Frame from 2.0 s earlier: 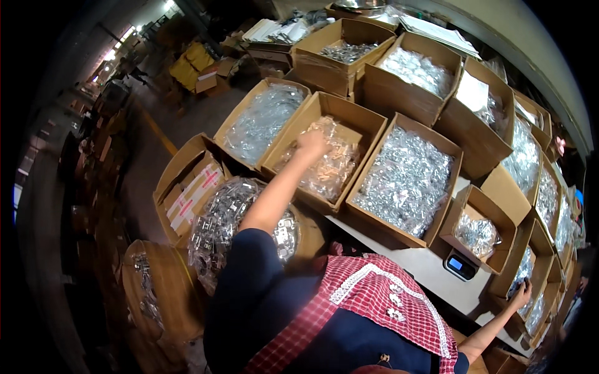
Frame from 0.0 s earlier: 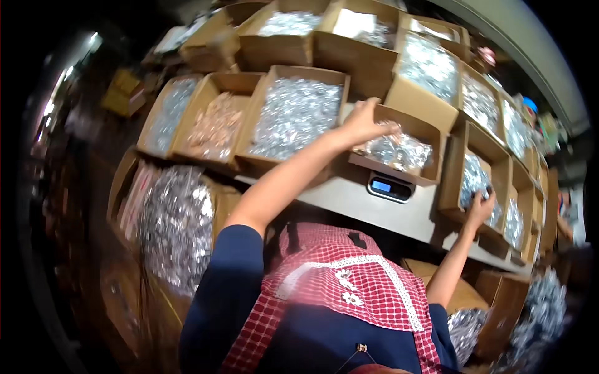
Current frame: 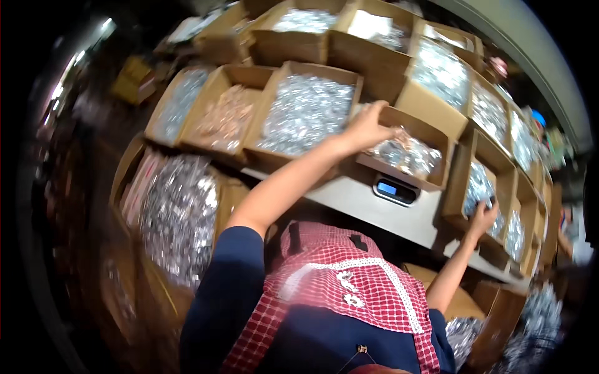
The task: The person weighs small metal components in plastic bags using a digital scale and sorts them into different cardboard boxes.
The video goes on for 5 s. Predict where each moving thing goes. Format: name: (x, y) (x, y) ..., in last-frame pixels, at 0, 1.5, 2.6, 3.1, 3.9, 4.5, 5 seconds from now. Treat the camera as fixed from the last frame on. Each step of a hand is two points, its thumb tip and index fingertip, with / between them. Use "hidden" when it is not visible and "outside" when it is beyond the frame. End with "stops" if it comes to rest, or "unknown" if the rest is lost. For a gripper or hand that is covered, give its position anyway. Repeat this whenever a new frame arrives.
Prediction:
bunch of small bags of copper and silver parts: (399, 137) hidden hidden hidden (410, 145) stops
large clear bag of metal brackets: hidden (115, 264) (114, 265) (97, 246) (430, 226) (434, 203) (452, 171)
clear bag of metal plates: hidden hidden (120, 256) (93, 273) (367, 189) (439, 173) hidden
left hand: (398, 133)/(384, 103) (129, 256)/(120, 249) (120, 250)/(123, 251) (78, 262)/(83, 261) (354, 150)/(367, 156) (434, 177)/(442, 176) (356, 121)/(366, 115)
right hand: (485, 200)/(490, 197) (304, 174)/(302, 159) (320, 172)/(322, 153) (300, 184)/(300, 177) (446, 234)/(440, 216) (422, 226)/(449, 194) (472, 178)/(470, 169)

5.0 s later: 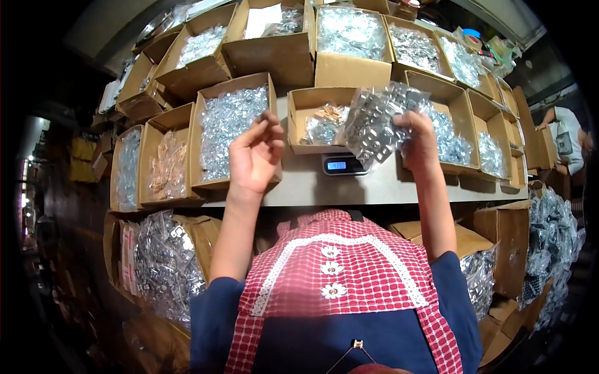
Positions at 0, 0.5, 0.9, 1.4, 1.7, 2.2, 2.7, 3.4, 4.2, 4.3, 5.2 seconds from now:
small cardboard weighing box: (328, 119) (328, 119) (328, 119) (328, 119) (328, 119) (328, 119) (328, 119) (340, 121) (380, 108) (418, 105) (528, 137)
large clear bag of metal brackets: (382, 122) (340, 123) (340, 123) (340, 123) (340, 123) (340, 123) (340, 123) (340, 123) (381, 112) (416, 107) (511, 127)
left hand: (261, 125)/(267, 115) (239, 144)/(238, 136) (260, 146)/(261, 140) (262, 145)/(264, 141) (262, 147)/(264, 142) (262, 146)/(265, 142) (262, 146)/(265, 142) (297, 120)/(282, 101) (334, 67)/(328, 50) (353, 29)/(344, 22) (235, 108)/(229, 100)
right hand: (401, 120)/(397, 112) (415, 116)/(417, 102) (432, 146)/(437, 133) (432, 144)/(437, 132) (431, 144)/(436, 132) (431, 143)/(436, 131) (431, 144)/(436, 131) (391, 112)/(388, 120) (443, 142)/(418, 133) (473, 146)/(453, 135) (523, 142)/(538, 152)

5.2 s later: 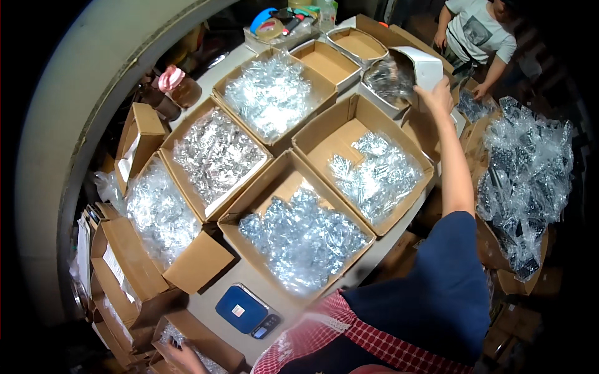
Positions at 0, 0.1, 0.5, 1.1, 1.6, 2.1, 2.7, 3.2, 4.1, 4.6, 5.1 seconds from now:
small cardboard weighing box: (416, 70) (413, 67) (418, 68) (448, 50) (218, 297) (229, 308) stops
small bag of dark metal parts: hidden hidden hidden hidden hidden hidden (119, 306) (98, 314) (113, 305) (229, 317) (229, 317)
small bag of white parts: hidden hidden hidden hidden hidden hidden hidden hidden (113, 311) (244, 315) (244, 315)
left hand: (176, 340)/(168, 336) (183, 346)/(173, 342) (189, 341)/(187, 338) (190, 341)/(189, 337) (192, 344)/(184, 340) (153, 371)/(147, 368) (118, 313)/(112, 306) (92, 324)/(92, 315) (101, 315)/(106, 315) (126, 274)/(127, 266) (118, 290)/(122, 286)
right hand: (416, 88)/(442, 78) (415, 86)/(441, 74) (423, 89)/(447, 74) (446, 68)/(479, 69) (263, 268)/(262, 234) (251, 280)/(253, 267) (348, 227)/(342, 214) (342, 233)/(336, 221) (318, 253)/(314, 243) (303, 266)/(299, 259) (296, 273)/(291, 266)

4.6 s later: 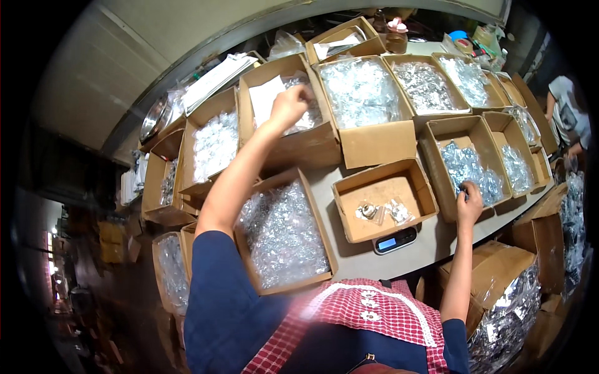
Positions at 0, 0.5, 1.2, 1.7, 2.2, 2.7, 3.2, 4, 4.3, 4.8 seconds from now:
handful of small bags of silver parts: hidden (304, 104) (367, 120) (395, 140) (407, 149) (404, 162) (430, 175) (390, 197) (386, 206) (386, 206)
small bags of bluish metal parts: hidden hidden hidden hidden hidden hidden hidden hidden (487, 164) (503, 199)
left hand: (302, 102)/(310, 97) (300, 97)/(300, 101) (383, 117)/(377, 115) (398, 122)/(398, 120) (411, 112)/(419, 125) (408, 135)/(410, 137) (439, 145)/(439, 146) (391, 161)/(391, 165) (390, 185)/(386, 180) (374, 186)/(375, 181)
right hand: (465, 193)/(464, 186) (461, 194)/(460, 187) (457, 196)/(453, 188) (436, 103)/(433, 99) (435, 97)/(429, 95) (452, 86)/(452, 88) (451, 86)/(450, 87) (490, 140)/(494, 141) (483, 147)/(485, 145) (494, 180)/(500, 182)

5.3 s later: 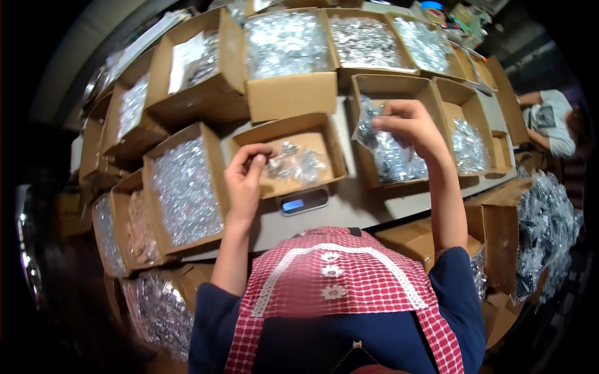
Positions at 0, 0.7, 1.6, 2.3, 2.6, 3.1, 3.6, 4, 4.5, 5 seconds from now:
small bags of bluish metal parts: (369, 126) (294, 150) stops
bunch of small bags of copper and silver parts: hidden hidden (129, 191) (101, 224) (121, 232) (99, 226) (240, 150) (266, 174) stops
left hand: (261, 155)/(267, 150) (210, 210)/(194, 189) (139, 191)/(130, 179) (95, 228)/(96, 227) (116, 228)/(112, 226) (93, 222)/(97, 218) (225, 131)/(236, 137) (135, 208)/(140, 201) (142, 332)/(140, 329) (178, 372)/(176, 370)
right hand: (376, 123)/(386, 131) (391, 134)/(392, 122) (400, 133)/(404, 122) (406, 131)/(411, 123) (408, 128)/(414, 119) (403, 131)/(406, 125) (397, 136)/(401, 129) (406, 134)/(410, 124) (349, 134)/(351, 124) (247, 200)/(245, 195)

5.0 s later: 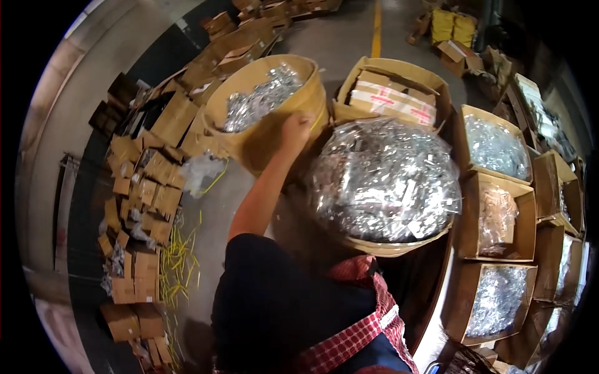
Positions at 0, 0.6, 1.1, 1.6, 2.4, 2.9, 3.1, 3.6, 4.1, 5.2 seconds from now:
large clear bag of metal brackets: hidden hidden (245, 111) (256, 75) outside outside outside outside outside outside
left hand: (309, 122)/(311, 119) (236, 109)/(237, 105) (243, 111)/(242, 110) (233, 73)/(227, 66) outside outside outside outside (497, 304)/(507, 298) (486, 314)/(499, 299)
right hand: (455, 321)/(457, 318) (410, 323)/(411, 321) (388, 338)/(388, 338) (382, 337)/(383, 335) outside outside outside outside outside outside

